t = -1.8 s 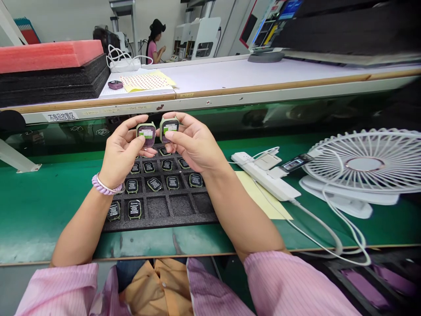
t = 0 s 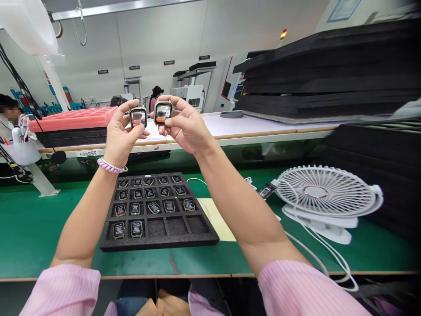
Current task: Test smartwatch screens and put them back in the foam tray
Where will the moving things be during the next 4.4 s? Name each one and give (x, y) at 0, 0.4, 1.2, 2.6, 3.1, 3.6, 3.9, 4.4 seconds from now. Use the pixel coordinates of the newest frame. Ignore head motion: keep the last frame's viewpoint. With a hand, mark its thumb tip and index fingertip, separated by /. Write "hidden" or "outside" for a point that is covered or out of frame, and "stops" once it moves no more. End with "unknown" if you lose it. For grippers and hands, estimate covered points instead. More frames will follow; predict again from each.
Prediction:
green-cased smartwatch: (138, 118) (141, 132) (146, 162) hidden (142, 162) (149, 165) (149, 167) (148, 170)
green-cased smartwatch: (163, 112) (161, 131) (161, 161) hidden (165, 160) (162, 164) (162, 165) (162, 167)
left hand: (146, 127)/(137, 103) (149, 141)/(140, 120) (151, 167)/(146, 154) unknown
right hand: (160, 122)/(156, 101) (160, 141)/(155, 118) (159, 165)/(157, 153) unknown

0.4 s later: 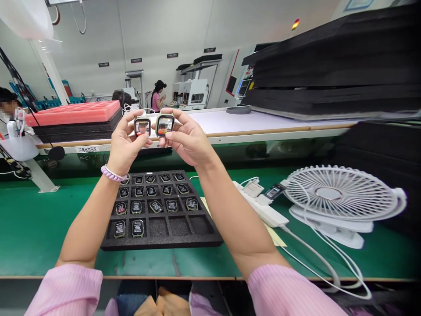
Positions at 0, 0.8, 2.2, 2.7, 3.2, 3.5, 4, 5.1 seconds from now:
green-cased smartwatch: (143, 127) (148, 160) hidden (144, 159) (151, 163) (152, 165) (150, 168) (148, 164)
green-cased smartwatch: (165, 126) (164, 158) hidden (169, 158) (165, 161) stops
left hand: (152, 137)/(143, 113) (153, 165)/(148, 150) unknown
right hand: (164, 137)/(159, 112) (162, 163)/(160, 150) unknown

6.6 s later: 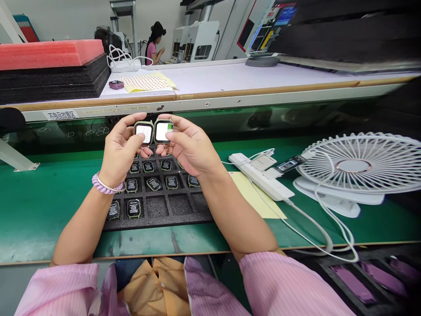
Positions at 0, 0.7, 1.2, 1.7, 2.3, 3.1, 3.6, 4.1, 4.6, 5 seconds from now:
green-cased smartwatch: (164, 131) (160, 133) (167, 133) (165, 132) (168, 133) (171, 129) stops
left hand: (148, 134)/(146, 116) (154, 135)/(144, 119) (160, 143)/(149, 115) (153, 141)/(145, 110) (150, 133)/(146, 118) (154, 138)/(148, 113) (150, 135)/(146, 115) (156, 141)/(149, 113) (148, 133)/(146, 116) (143, 128)/(145, 116)
right hand: (160, 134)/(158, 118) (156, 146)/(155, 121) (160, 131)/(162, 121) (156, 146)/(161, 119) (161, 132)/(162, 122) (159, 135)/(165, 117) (161, 134)/(166, 119) (161, 141)/(167, 117) stops

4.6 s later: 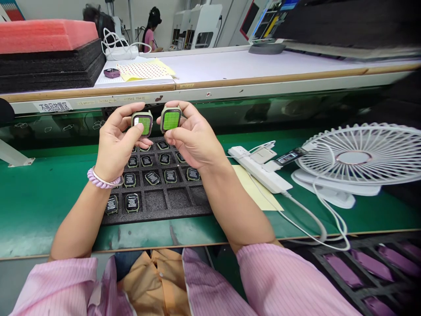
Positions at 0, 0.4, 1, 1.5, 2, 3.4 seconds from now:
green-cased smartwatch: (142, 125) (140, 125) (143, 118) (142, 120) (142, 122) (155, 199)
green-cased smartwatch: (171, 120) (171, 120) (173, 118) (173, 119) (172, 121) (185, 184)
left hand: (145, 125)/(143, 107) (140, 119)/(141, 106) (147, 132)/(142, 97) (144, 125)/(141, 102) (136, 119)/(141, 103) (160, 208)/(156, 192)
right hand: (161, 135)/(165, 106) (160, 133)/(165, 107) (163, 133)/(167, 104) (162, 132)/(166, 105) (160, 122)/(166, 108) (183, 199)/(174, 174)

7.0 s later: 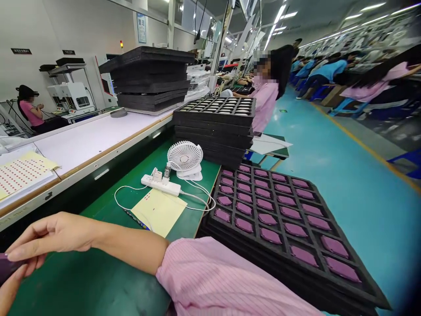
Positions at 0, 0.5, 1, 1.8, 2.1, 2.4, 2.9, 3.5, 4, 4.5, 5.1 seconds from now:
purple smartwatch: (7, 267) (16, 271) (12, 258) (18, 255) (17, 256) (14, 257) (16, 254) (17, 256) (21, 246) (26, 243) (27, 242)
right hand: (14, 275)/(10, 258) (7, 272)/(5, 254) (14, 261)/outside (21, 253)/(10, 239) (20, 253)/(11, 237) (17, 250)/(0, 241) (20, 245)/(2, 239) (11, 254)/(7, 244) (20, 245)/(11, 233) (23, 245)/(13, 232) (20, 243)/(17, 232)

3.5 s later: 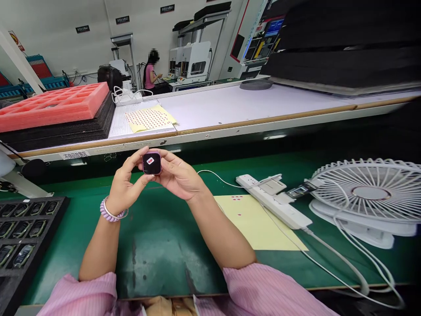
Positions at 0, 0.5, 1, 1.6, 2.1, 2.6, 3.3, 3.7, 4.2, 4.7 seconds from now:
right hand: (158, 159)/(149, 153) (156, 158)/(148, 149) (154, 159)/(147, 149) (154, 157)/(148, 150) (149, 167)/(147, 148) (152, 165)/(151, 153) (153, 170)/(151, 152) (153, 161)/(153, 154) (151, 165)/(151, 154) (157, 166)/(150, 147)

